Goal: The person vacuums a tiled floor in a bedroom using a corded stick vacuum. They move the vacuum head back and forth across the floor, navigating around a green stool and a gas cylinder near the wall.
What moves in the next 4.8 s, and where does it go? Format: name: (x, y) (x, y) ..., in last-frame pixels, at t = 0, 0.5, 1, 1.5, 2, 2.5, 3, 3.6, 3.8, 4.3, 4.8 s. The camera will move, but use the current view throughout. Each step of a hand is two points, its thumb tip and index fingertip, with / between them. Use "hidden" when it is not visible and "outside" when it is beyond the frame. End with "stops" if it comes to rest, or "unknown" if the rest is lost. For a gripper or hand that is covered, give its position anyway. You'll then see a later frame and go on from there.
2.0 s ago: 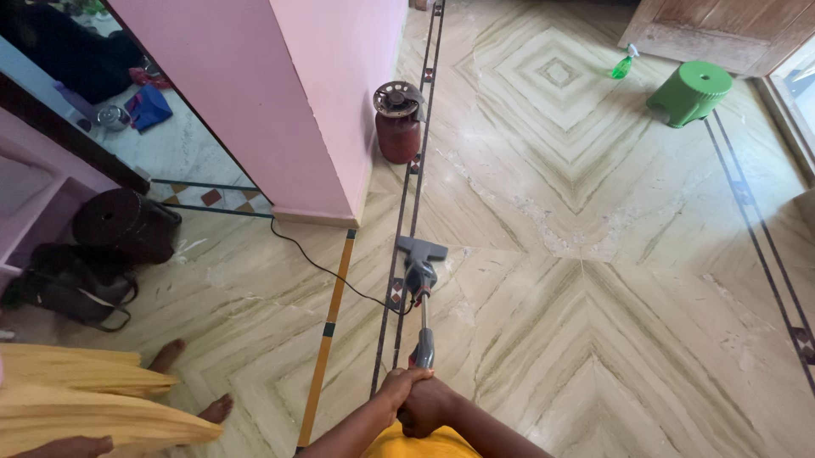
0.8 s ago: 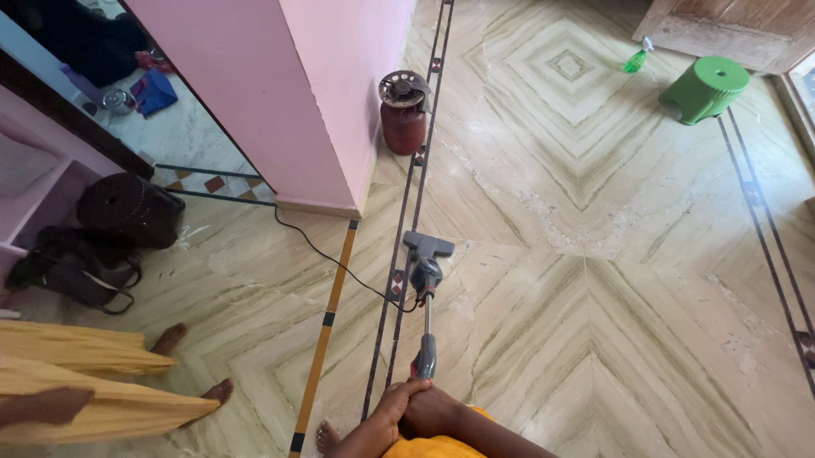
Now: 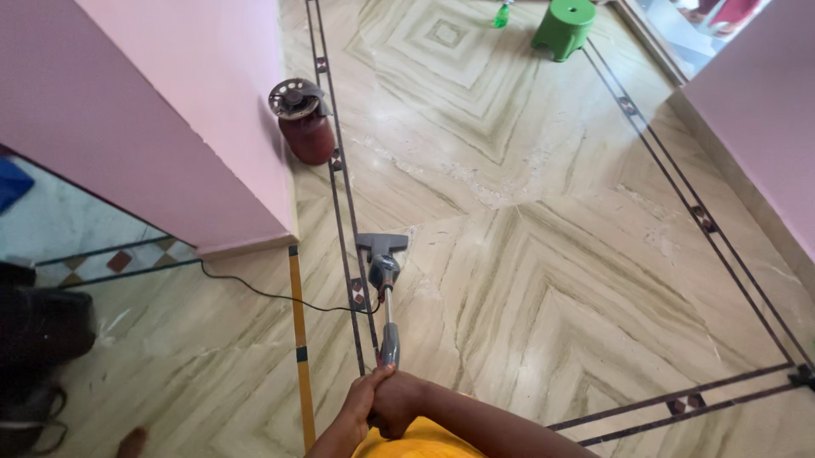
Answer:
grey corded stick vacuum: (383, 271) (392, 281) (388, 271) (409, 230) (418, 198) (428, 169) (431, 147) (424, 105) (412, 111) (404, 125) (410, 124)
left hand: (387, 365)/(393, 378) (371, 380)/(379, 389) (367, 357)/(370, 368) (386, 324)/(389, 337) (400, 282)/(406, 298) (415, 246)/(416, 262) (429, 224)/(425, 237) (430, 179)/(429, 185) (411, 173)/(411, 181) (433, 171)/(435, 182) (420, 198)/(419, 207)
right hand: (389, 430)/(379, 424) (356, 440)/(351, 434) (352, 414)/(346, 410) (380, 378)/(374, 375) (391, 340)/(380, 336) (408, 294)/(397, 288) (398, 251)/(393, 243) (396, 186)/(396, 172) (381, 197)/(393, 179) (408, 184)/(429, 181) (407, 208)/(407, 208)

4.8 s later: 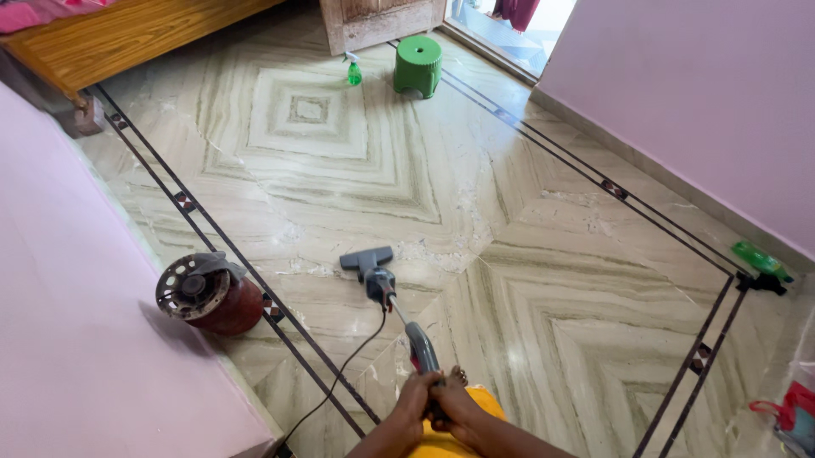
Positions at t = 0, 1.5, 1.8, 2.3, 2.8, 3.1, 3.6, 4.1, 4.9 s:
grey corded stick vacuum: (379, 285) (377, 287) (360, 296) (340, 356) (396, 408) (468, 390) (545, 317) (542, 254) (486, 169)
left hand: (438, 369)/(437, 375) (434, 378)/(445, 387) (433, 385)/(444, 395) (432, 438)/(436, 436) outside outside (580, 421)/(572, 422) (567, 355)/(552, 350) (562, 232)/(556, 243)
right hand: (428, 387)/(426, 385) (426, 408)/(429, 396) (426, 421)/(429, 407) outside outside outside (547, 452)/(555, 453) (540, 389)/(543, 383) (573, 262)/(562, 256)

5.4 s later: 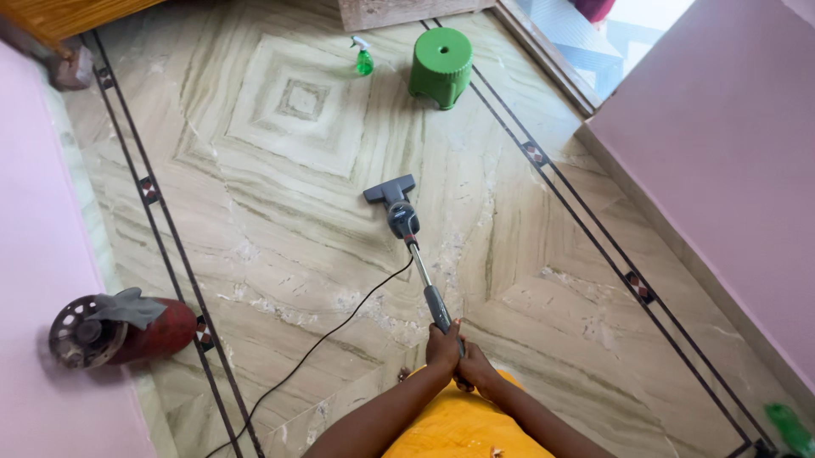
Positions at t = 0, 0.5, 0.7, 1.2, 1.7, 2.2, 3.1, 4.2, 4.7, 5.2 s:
grey corded stick vacuum: (402, 221) (382, 148) (353, 131) (347, 125) (339, 126) (331, 121) (324, 119) (312, 129) (281, 113) (275, 118)
left hand: (458, 319)/(451, 330) (448, 222)/(441, 237) (431, 194)/(426, 206) (426, 181)/(432, 194) (419, 194)/(423, 201) (414, 202)/(417, 204) (385, 178)/(395, 185) (358, 191)/(375, 203) (330, 192)/(340, 208) (329, 209)/(331, 216)
right hand: (453, 360)/(448, 343) (446, 251)/(445, 245) (434, 224)/(435, 227) (431, 206)/(436, 206) (421, 214)/(422, 217) (422, 198)/(419, 208) (406, 175)/(397, 173) (368, 197)/(376, 212) (356, 194)/(355, 208) (320, 194)/(324, 208)

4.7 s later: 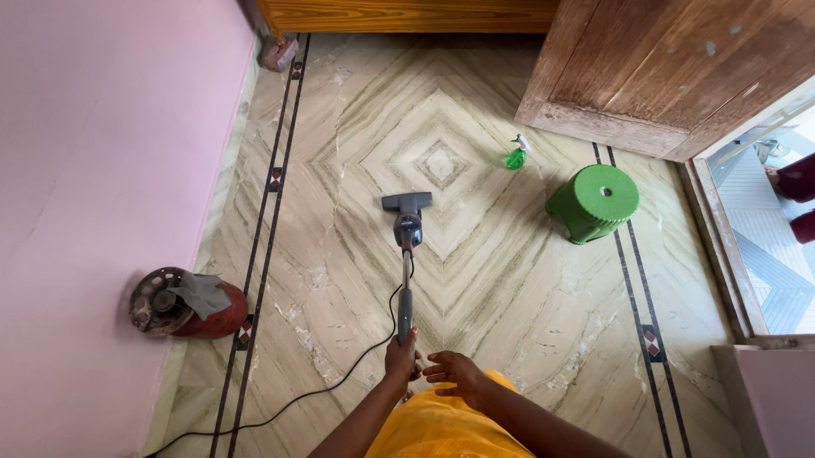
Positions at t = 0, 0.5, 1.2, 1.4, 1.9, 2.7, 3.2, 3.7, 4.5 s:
grey corded stick vacuum: (407, 230) (400, 235) (391, 229) (392, 219) (398, 232) (402, 231) (407, 244) (411, 262) (381, 239)
left hand: (412, 331)/(415, 347) (403, 351)/(401, 353) (404, 355)/(405, 356) (403, 337)/(402, 336) (422, 342)/(423, 340) (404, 316)/(426, 325) (442, 328)/(456, 332) (481, 380)/(489, 385) (436, 302)/(441, 310)
right hand: (437, 353)/(429, 360) (402, 344)/(398, 357) (388, 352)/(391, 361) (387, 330)/(390, 339) (408, 335)/(406, 339) (413, 322)/(415, 328) (449, 336)/(444, 337) (487, 378)/(493, 373) (447, 348)/(446, 337)

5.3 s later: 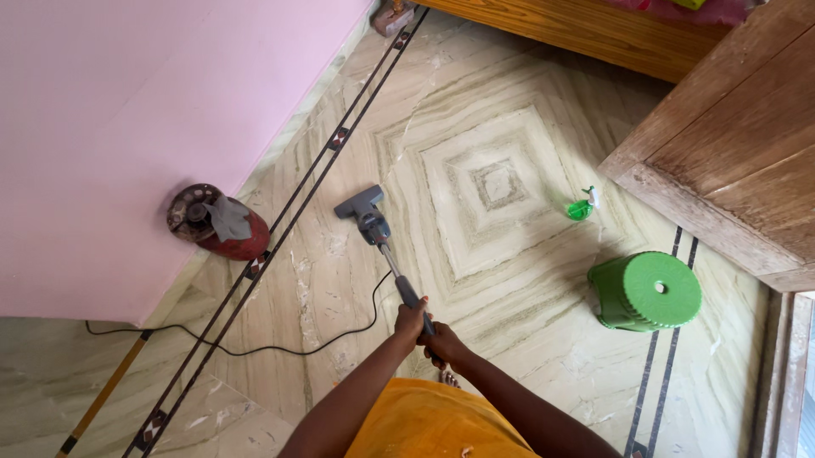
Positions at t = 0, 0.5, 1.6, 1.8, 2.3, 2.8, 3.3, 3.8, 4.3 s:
grey corded stick vacuum: (374, 228) (380, 263) (362, 228) (363, 240) (364, 238) (362, 256) (360, 214) (372, 248) (373, 246)
left hand: (425, 297)/(419, 308) (436, 343)/(431, 350) (416, 328)/(415, 332) (404, 328)/(405, 335) (410, 339)/(414, 345) (402, 364)/(411, 374) (400, 313)/(399, 321) (393, 351)/(395, 355) (425, 326)/(420, 331)
right hand: (418, 339)/(422, 339) (423, 384)/(425, 387) (406, 345)/(401, 363) (401, 352)/(397, 367) (406, 371)/(404, 380) (402, 395)/(398, 397) (400, 324)/(394, 349) (389, 372)/(387, 379) (414, 362)/(418, 363)

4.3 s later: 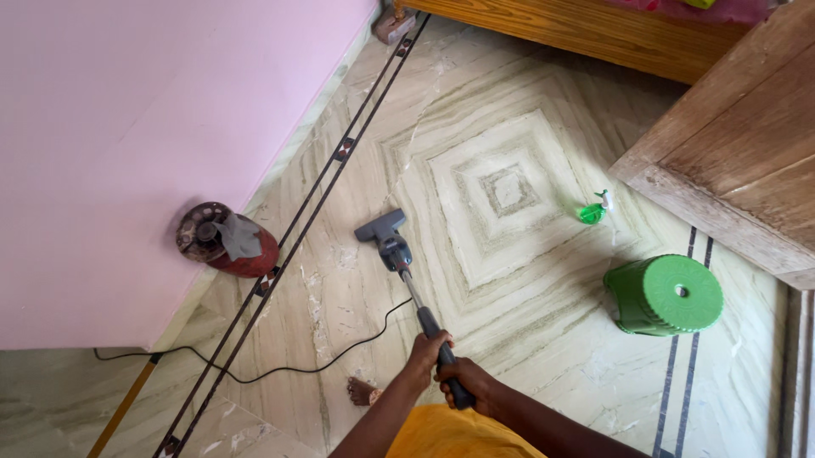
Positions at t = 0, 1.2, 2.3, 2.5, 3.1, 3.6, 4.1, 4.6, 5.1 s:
grey corded stick vacuum: (395, 253) (462, 278) (498, 267) (493, 286) (500, 265) (486, 292) (492, 264) (488, 266) (471, 291)
left hand: (448, 335)/(443, 340) (460, 398)/(453, 399) (456, 359)/(453, 364) (441, 355)/(442, 361) (457, 357)/(452, 365) (431, 391)/(432, 392) (450, 353)/(449, 361) (465, 375)/(460, 387) (440, 403)/(439, 409)
right hand: (439, 373)/(443, 374) (424, 423)/(426, 427) (417, 373)/(418, 377) (408, 380)/(411, 380) (417, 369)/(421, 374) (403, 414)/(406, 411) (431, 376)/(433, 369) (444, 388)/(441, 390) (417, 421)/(420, 416)

